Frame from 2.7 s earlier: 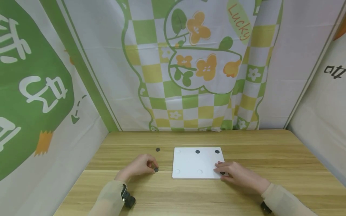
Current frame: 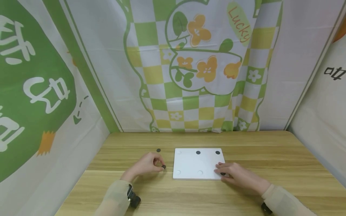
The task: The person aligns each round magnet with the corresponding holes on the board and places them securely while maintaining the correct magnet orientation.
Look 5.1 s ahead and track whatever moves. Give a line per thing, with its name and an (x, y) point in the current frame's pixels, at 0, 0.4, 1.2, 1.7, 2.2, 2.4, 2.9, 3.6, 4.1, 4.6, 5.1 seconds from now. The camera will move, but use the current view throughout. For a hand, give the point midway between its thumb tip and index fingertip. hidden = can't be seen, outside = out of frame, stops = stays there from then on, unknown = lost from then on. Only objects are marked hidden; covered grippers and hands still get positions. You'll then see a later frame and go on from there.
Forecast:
round black magnet: (164, 167) (167, 165) (176, 164) (183, 165) (188, 164) (191, 165) (195, 166) (199, 168) (201, 170) stops
left hand: (160, 166) (162, 164) (172, 163) (178, 164) (183, 164) (186, 164) (189, 165) (194, 167) (195, 169) unknown

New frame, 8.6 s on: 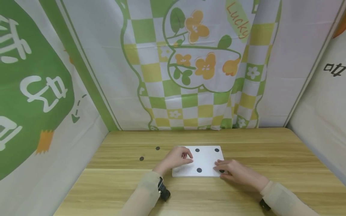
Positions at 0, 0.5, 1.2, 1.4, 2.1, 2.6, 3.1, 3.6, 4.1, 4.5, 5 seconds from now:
left hand: (187, 158) (178, 157) (166, 155) (164, 154) (153, 152) (143, 152) (140, 155) (139, 157) (138, 157) (139, 156) (144, 155)

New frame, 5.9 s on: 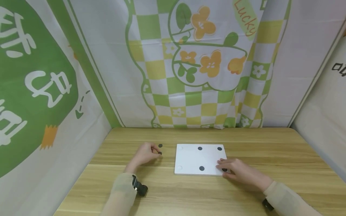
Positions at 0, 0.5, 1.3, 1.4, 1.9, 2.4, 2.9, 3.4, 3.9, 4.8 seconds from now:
round black magnet: (160, 153) (164, 155) (172, 157) (173, 158) (176, 159) (179, 162) (180, 165) stops
left hand: (156, 153) (160, 154) (167, 158) (168, 158) (171, 159) (174, 161) (175, 164) stops

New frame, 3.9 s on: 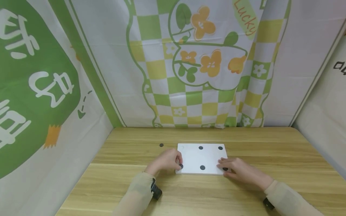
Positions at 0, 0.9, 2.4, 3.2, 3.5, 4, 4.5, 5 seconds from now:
left hand: (175, 164) (175, 164) (171, 155) (164, 146) (163, 144) (160, 143) stops

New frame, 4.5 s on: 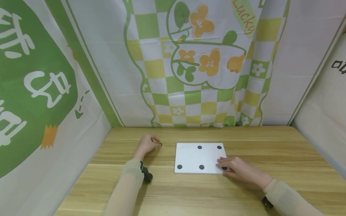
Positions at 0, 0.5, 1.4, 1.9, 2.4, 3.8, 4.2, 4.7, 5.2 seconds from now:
round black magnet: (161, 145) (160, 145) (160, 145) (161, 145) (161, 145) (167, 142) (170, 141) (174, 142) (178, 144)
left hand: (156, 142) (157, 143) (157, 144) (157, 144) (157, 144) (163, 142) (166, 142) (170, 142) (173, 144)

